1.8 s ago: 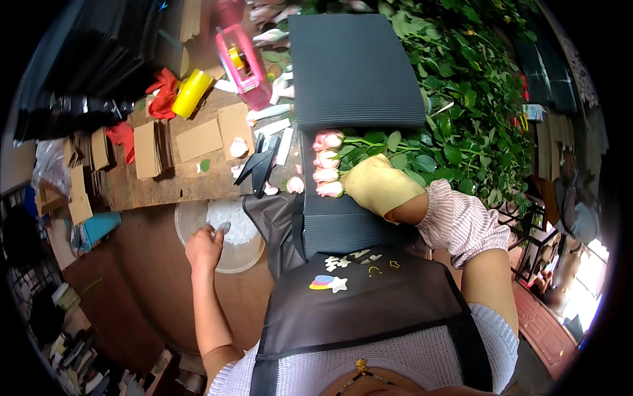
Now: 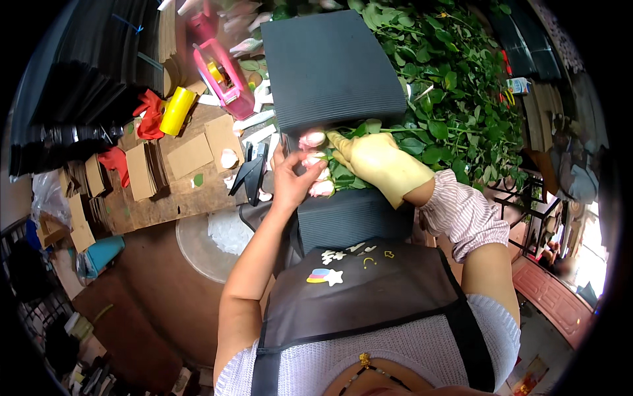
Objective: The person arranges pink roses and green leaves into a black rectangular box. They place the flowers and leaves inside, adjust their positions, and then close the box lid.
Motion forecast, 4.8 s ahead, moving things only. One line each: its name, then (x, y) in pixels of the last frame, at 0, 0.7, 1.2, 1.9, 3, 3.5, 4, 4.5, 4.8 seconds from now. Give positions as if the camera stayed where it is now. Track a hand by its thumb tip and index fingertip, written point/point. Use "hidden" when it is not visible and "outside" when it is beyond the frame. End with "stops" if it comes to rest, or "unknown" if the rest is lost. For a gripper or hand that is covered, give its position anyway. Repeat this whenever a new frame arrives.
black corrugated wrapping sheet: (338, 107) (334, 99) (329, 99) (337, 105) (356, 149) (358, 106) (359, 101) (360, 104) (363, 100)
brown cardboard piece: (224, 141) (224, 141) (224, 141) (224, 141) (224, 141) (219, 155) (221, 151) (214, 157) (201, 149)
left hand: (323, 165)/(310, 157) (322, 165)/(298, 133) (315, 153)/(301, 142) (319, 153)/(303, 144) (349, 181)/(355, 138) (359, 165)/(362, 129) (357, 159)/(357, 122) (356, 167)/(356, 128) (357, 175)/(357, 137)
right hand: (336, 155)/(335, 133) (337, 147)/(330, 140) (329, 146)/(330, 138) (408, 80)/(403, 70) (357, 225)/(341, 198) (219, 141)/(212, 131) (226, 138)/(215, 128) (223, 140)/(218, 134) (223, 146)/(225, 139)

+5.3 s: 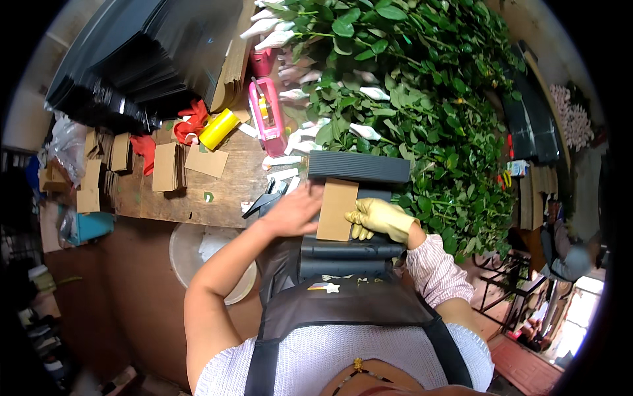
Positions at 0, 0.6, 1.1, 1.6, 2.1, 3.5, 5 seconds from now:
black corrugated wrapping sheet: (366, 193) (353, 212) (350, 214) (346, 201) (348, 186) (344, 181) (335, 171)
brown cardboard piece: (337, 210) (328, 209) (326, 206) (328, 199) (327, 198) (329, 194) hidden
pink rose with leafy stem: hidden hidden (438, 101) (398, 241) (378, 235) (372, 237) hidden
left hand: (321, 222)/(330, 195) (319, 225)/(321, 216) (315, 225)/(320, 212) (318, 237)/(324, 214) (314, 239)/(322, 220) (323, 228)/(330, 214) (333, 212)/(328, 199)
right hand: (347, 214)/(351, 224) (441, 160)/(440, 149) (487, 153)/(494, 130) (425, 239)/(423, 236) (423, 163)/(419, 158) (414, 179)/(403, 168) (407, 71)/(399, 54)

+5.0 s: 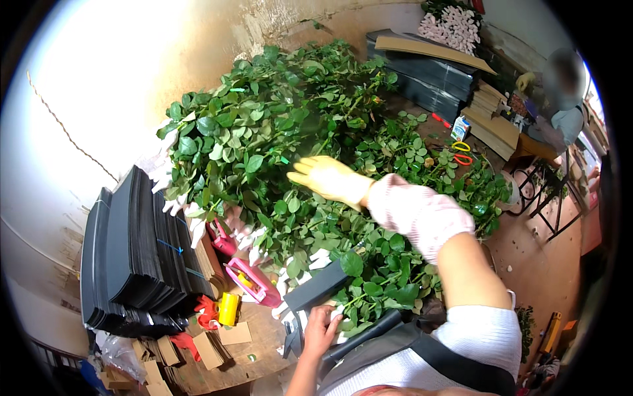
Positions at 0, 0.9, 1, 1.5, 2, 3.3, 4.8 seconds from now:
pink rose with leafy stem: hidden (260, 164) (266, 158) (385, 258) (386, 272) (335, 311) (335, 311)
pink rose with leafy stem: hidden hidden hidden hidden hidden (317, 221) (373, 180)
left hand: (341, 316)/(332, 310) (337, 318)/(334, 312) (339, 316)/(336, 310) (335, 314)/(322, 300) (340, 318)/(313, 303) (339, 319)/(325, 305) (338, 315)/(322, 300)
right hand: (308, 181)/(293, 174) (278, 162)/(267, 146) (276, 152)/(272, 146) (419, 233)/(408, 228) (429, 238)/(423, 230) (334, 192)/(334, 192) (407, 168)/(389, 159)

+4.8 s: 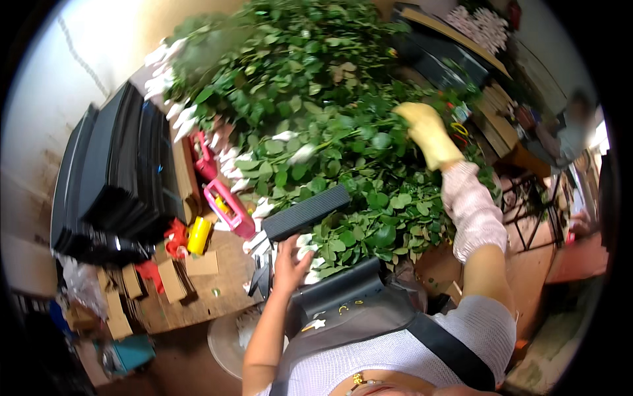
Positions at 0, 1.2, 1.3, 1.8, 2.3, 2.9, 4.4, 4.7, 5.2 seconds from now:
pink rose with leafy stem: (361, 236) (361, 236) (361, 236) (361, 236) (361, 236) (361, 236) (361, 236) (361, 236) (310, 257)
pink rose with leafy stem: (376, 127) (321, 228) (321, 229) (318, 229) (314, 232) (313, 235) (306, 242) stops
white mesh bud sleeves: hidden (301, 237) (302, 237) (282, 256) (261, 266) (268, 282) (251, 334) hidden hidden
left hand: (312, 256)/(299, 238) (306, 239)/(299, 241) (303, 240)/(300, 246) (287, 245)/(288, 255) (265, 255)/(267, 263) (263, 262)/(265, 271) (255, 328)/(251, 329) (306, 284)/(276, 263) (325, 285)/(300, 248)
right hand: (413, 125)/(397, 112) (325, 230)/(334, 225) (325, 231)/(333, 225) (324, 234)/(331, 225) (327, 241)/(330, 229) (332, 253)/(327, 228) (351, 268)/(346, 269) (368, 269)/(358, 271) (330, 265)/(329, 261)

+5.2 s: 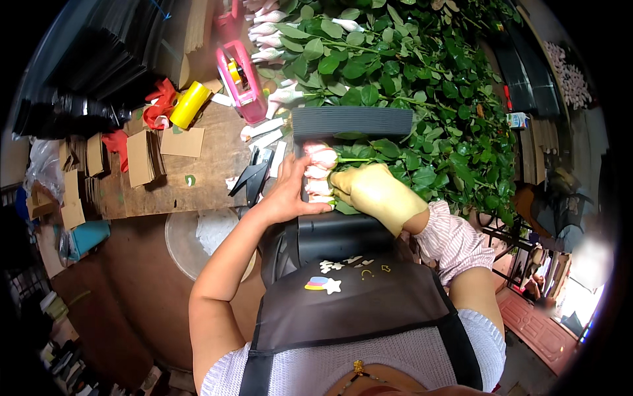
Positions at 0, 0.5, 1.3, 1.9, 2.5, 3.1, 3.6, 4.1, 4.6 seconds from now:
black corrugated wrapping sheet: (351, 134) (350, 134) (349, 130) (346, 129) (347, 129) (357, 196) (348, 176) (349, 172) (362, 125)
pink rose with leafy stem: (331, 158) (331, 158) (329, 146) (323, 149) (320, 157) (316, 142) hidden hidden hidden
left hand: (325, 211)/(312, 157) (324, 193)/(313, 161) (326, 175)/(301, 148) (319, 160)/(308, 152) (319, 161)/(305, 153) (310, 149)/(301, 145) (299, 158)/(295, 147) (350, 190)/(351, 145) (360, 181)/(364, 147)
right hand: (342, 191)/(341, 185) (347, 180)/(346, 172) (344, 161)/(341, 156) (350, 161)/(333, 149) (345, 174)/(337, 151) (446, 253)/(419, 226) (365, 207)/(372, 192) (367, 195)/(374, 181) (201, 180)/(204, 155)

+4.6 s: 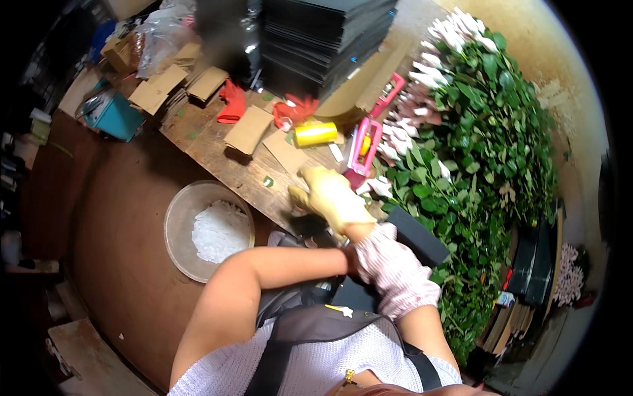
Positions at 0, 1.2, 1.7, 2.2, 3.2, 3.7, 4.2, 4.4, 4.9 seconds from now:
black corrugated wrapping sheet: (408, 243) (395, 264) (392, 260) (382, 265) (389, 253) (389, 240) (394, 255) (395, 247) (391, 253)
brown cardboard piece: (286, 152) (372, 260) (374, 252) (367, 254) (371, 245) (369, 243) (377, 246) stops
pink rose with leafy stem: hidden hidden hidden (460, 204) (406, 305) (391, 301) stops
pink rose with leafy stem: hidden hidden hidden hidden (445, 224) (433, 301) (408, 301) (406, 300) (390, 295)
left hand: (379, 278)/(397, 258) (353, 251)/(369, 243) (352, 270)/(360, 262) (348, 268)/(360, 258) (339, 270)/(351, 263) (336, 272)/(363, 240) (347, 283)/(369, 263) (345, 277)/(368, 262) (353, 271)/(363, 265)
right hand: (292, 192)/(306, 178) (375, 275)/(376, 288) (362, 300)/(366, 291) (470, 223)/(472, 212) (440, 245)/(440, 240) (459, 308)/(453, 297) (430, 323)/(429, 313) (456, 301)/(463, 285) (493, 118)/(494, 115)

